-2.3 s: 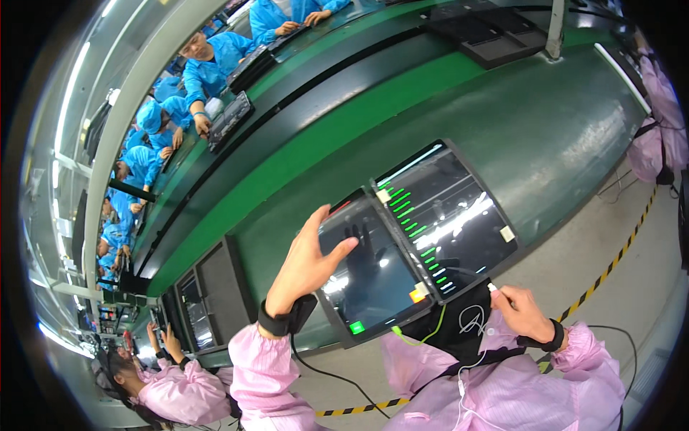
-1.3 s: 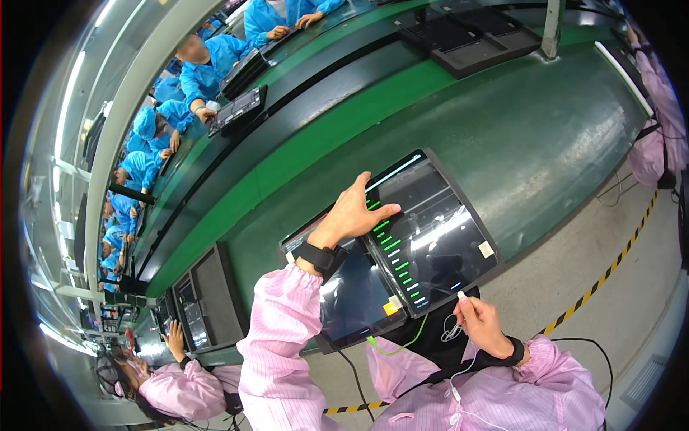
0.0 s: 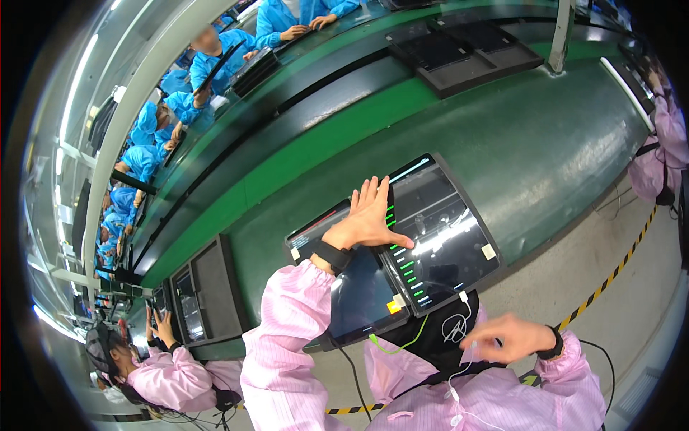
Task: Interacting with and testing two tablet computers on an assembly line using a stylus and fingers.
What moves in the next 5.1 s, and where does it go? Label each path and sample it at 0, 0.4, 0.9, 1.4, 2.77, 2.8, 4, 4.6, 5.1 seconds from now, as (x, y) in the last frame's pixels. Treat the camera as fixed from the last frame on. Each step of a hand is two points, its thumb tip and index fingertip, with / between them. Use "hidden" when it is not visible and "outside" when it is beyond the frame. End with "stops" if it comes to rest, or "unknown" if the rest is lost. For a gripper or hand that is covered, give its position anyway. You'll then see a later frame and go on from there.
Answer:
dark foam tray: (392, 256) (392, 256) (392, 256) (392, 256) (388, 247) (391, 248) (373, 263) (373, 263) (383, 252)
black tablet: (355, 287) (355, 287) (355, 287) (355, 287) (349, 264) (348, 264) (334, 277) (334, 277) (346, 269)
black tablet: (436, 233) (436, 233) (436, 233) (436, 233) (436, 225) (437, 227) (414, 243) (414, 243) (422, 230)
left hand: (410, 246)/(383, 176) (372, 243)/(338, 190) (354, 334)/(323, 301) (363, 329)/(317, 292) (355, 326)/(321, 303) (344, 323)/(318, 303) (294, 281)/(289, 282) (316, 291)/(309, 290) (330, 319)/(316, 308)
right hand: (479, 350)/(467, 344) (456, 396)/(441, 393) (451, 358)/(442, 355) (449, 353)/(438, 349) (490, 264)/(501, 244) (494, 262)/(505, 241) (347, 383)/(356, 361) (369, 381)/(368, 340) (500, 248)/(506, 228)

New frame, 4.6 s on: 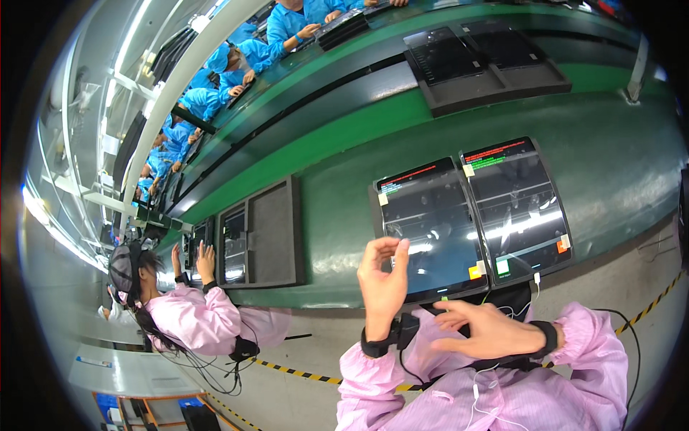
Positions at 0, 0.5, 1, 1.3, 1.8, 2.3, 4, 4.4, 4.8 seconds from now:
left hand: (403, 244)/(395, 243) (398, 281)/(382, 268) (398, 281)/(385, 264) (400, 281)/(387, 264) (400, 283)/(388, 265) stops
right hand: (440, 347)/(442, 305) (568, 242)/(573, 226) (557, 242)/(563, 226) (551, 248)/(562, 227) (549, 249)/(561, 228) (513, 268)/(536, 221) (553, 236)/(567, 214) (552, 257)/(569, 231) (558, 252)/(572, 223)

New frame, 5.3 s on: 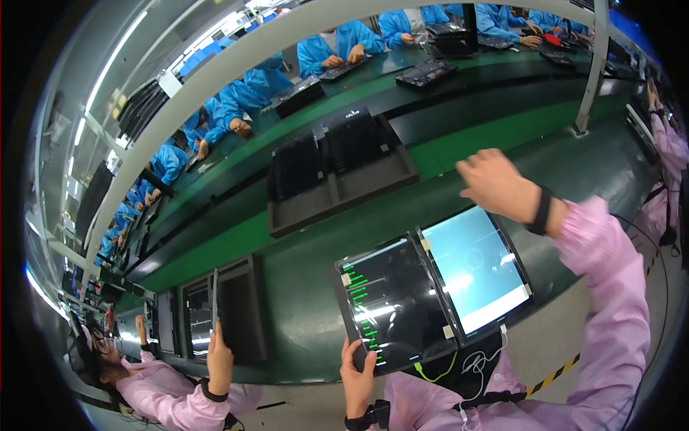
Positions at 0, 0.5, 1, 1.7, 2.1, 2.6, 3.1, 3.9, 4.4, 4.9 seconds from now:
dark foam tray: (435, 289) (435, 289) (435, 289) (435, 289) (435, 289) (439, 293) (419, 295) stops
black tablet: (395, 305) (395, 305) (395, 305) (395, 305) (395, 305) (397, 306) (379, 306) stops
black tablet: (474, 269) (474, 269) (474, 269) (474, 269) (474, 269) (477, 278) (457, 279) stops
dark foam tray: (338, 172) (324, 178) (360, 181) (491, 164) (516, 174) (520, 183) stops
black tablet: (298, 165) (298, 165) (317, 178) (453, 136) (491, 136) (498, 141) stops
black tablet: (355, 140) (355, 140) (376, 143) (519, 141) (555, 168) (559, 174) stops
left hand: (375, 353)/(361, 340) (380, 357)/(368, 344) (382, 355)/(369, 341) (373, 358)/(362, 340) (369, 358)/(358, 340) (365, 355)/(343, 335) (393, 353)/(371, 327) (460, 357)/(452, 335) (465, 348)/(457, 317) (427, 354)/(392, 326)
right hand: (469, 198)/(469, 174) (393, 196)/(400, 183) (441, 171)/(445, 158) (554, 214)/(562, 206) (559, 254)/(569, 248) (520, 321)/(529, 295) (510, 324)/(520, 306) (480, 347)/(484, 349) (480, 347)/(481, 352) (470, 362)/(475, 362)

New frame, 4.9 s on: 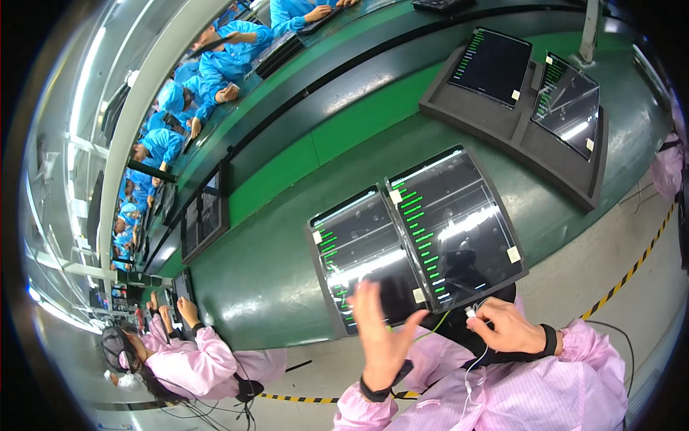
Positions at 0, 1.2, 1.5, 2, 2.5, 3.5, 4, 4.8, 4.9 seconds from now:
dark foam tray: (411, 246) (411, 246) (411, 246) (420, 238) (345, 250) (215, 304) stops
black tablet: (364, 261) (364, 261) (364, 261) (371, 258) (302, 267) (193, 307) stops
black tablet: (454, 226) (454, 226) (454, 226) (465, 219) (386, 235) (221, 300) stops
dark foam tray: (521, 116) (521, 116) (521, 116) (521, 116) (521, 116) (521, 116) (525, 116) (433, 217) (433, 217)
black tablet: (492, 67) (492, 67) (492, 67) (492, 67) (492, 67) (492, 67) (487, 74) (366, 213) (368, 213)
black tablet: (567, 105) (567, 105) (567, 105) (567, 105) (567, 105) (567, 105) (564, 111) (455, 164) (459, 164)
white earphone cable: (474, 323) (455, 322) (466, 319) (513, 314) (458, 310) (561, 295) (543, 255) (516, 274) (517, 271)
green plug with short cord: (436, 325) (395, 340) (466, 290) (533, 234) (445, 255) (614, 226) (597, 206) (563, 201) (545, 186)
left hand: (421, 314)/(376, 285) (377, 327)/(333, 307) (364, 348)/(325, 325) outside outside (539, 226)/(521, 168) (494, 181)/(482, 156) (434, 310)/(421, 280) (432, 290)/(423, 261)
right hand: (470, 324)/(476, 323) (412, 355)/(417, 352) (477, 305)/(483, 309) (535, 238)/(544, 249) (451, 263)/(459, 266) (610, 227)/(605, 222) (598, 215)/(598, 226) (561, 211)/(568, 228) (549, 194)/(557, 209)

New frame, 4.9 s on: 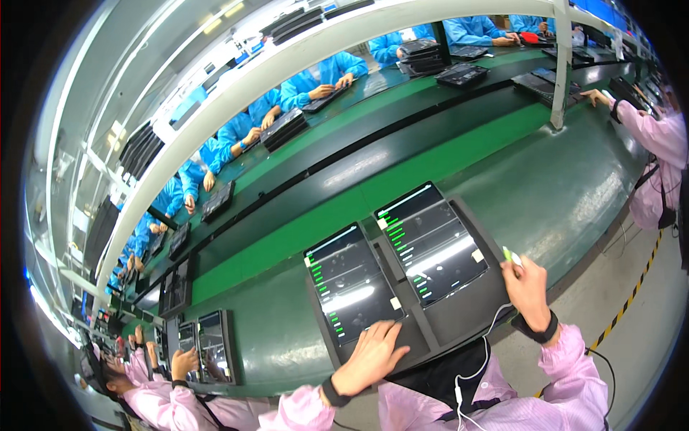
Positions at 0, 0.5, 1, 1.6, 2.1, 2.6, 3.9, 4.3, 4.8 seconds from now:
black tablet: (353, 284) (349, 277) (344, 270) (364, 314) (378, 340) stops
black tablet: (431, 245) (430, 242) (430, 242) (430, 242) (429, 243) (453, 270) (463, 289) stops
white earphone cable: (489, 332) (497, 320) (496, 317) (493, 324) (491, 325) (503, 323) (492, 392) (482, 389) (483, 395)
green plug with short cord: (507, 255) (509, 298) (508, 292) (506, 284) (506, 292) (523, 301) (488, 345) stops
left hand: (406, 350)/(399, 326) (395, 316)/(403, 303) (395, 323)/(400, 304) (418, 373)/(418, 358) (431, 259)/(399, 277) (462, 280)/(429, 300) (438, 251)/(403, 231) (445, 268)/(411, 235) (443, 288)/(413, 237)
right hand: (509, 263)/(517, 274) (485, 247)/(486, 249) (485, 249)/(489, 250) (484, 248)/(492, 245) (484, 249)/(488, 252) (513, 266)/(526, 267) (487, 354)/(504, 362) (487, 351)/(502, 360) (507, 341)/(515, 346)

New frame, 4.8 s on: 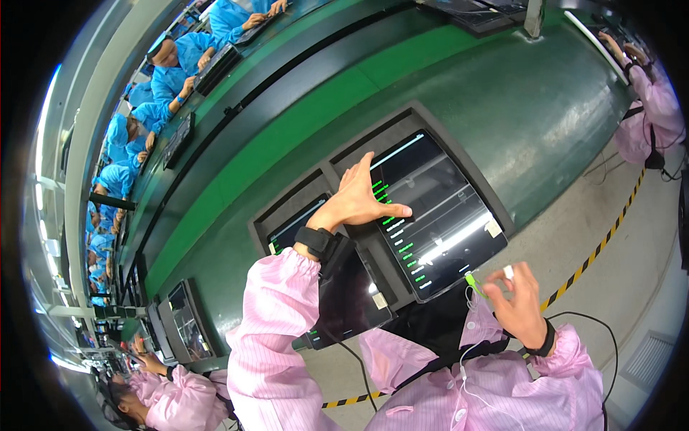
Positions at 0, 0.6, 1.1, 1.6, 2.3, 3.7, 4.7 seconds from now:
black tablet: (339, 282) (331, 270) stops
white earphone cable: (469, 347) (418, 321) (399, 329) (398, 326) (392, 336) (402, 332) (390, 337)
left hand: (408, 214)/(365, 155) (299, 236)/(274, 207) (285, 231)/(275, 217) (300, 246)/(277, 220) (296, 280)/(263, 248) (319, 325)/(294, 294) (326, 334)/(300, 300)
right hand: (493, 280)/(502, 286) (398, 349)/(411, 348) (370, 347)/(374, 352) (367, 341)/(371, 350) (409, 404)/(395, 403) (414, 364)/(390, 350) (511, 221)/(516, 212)

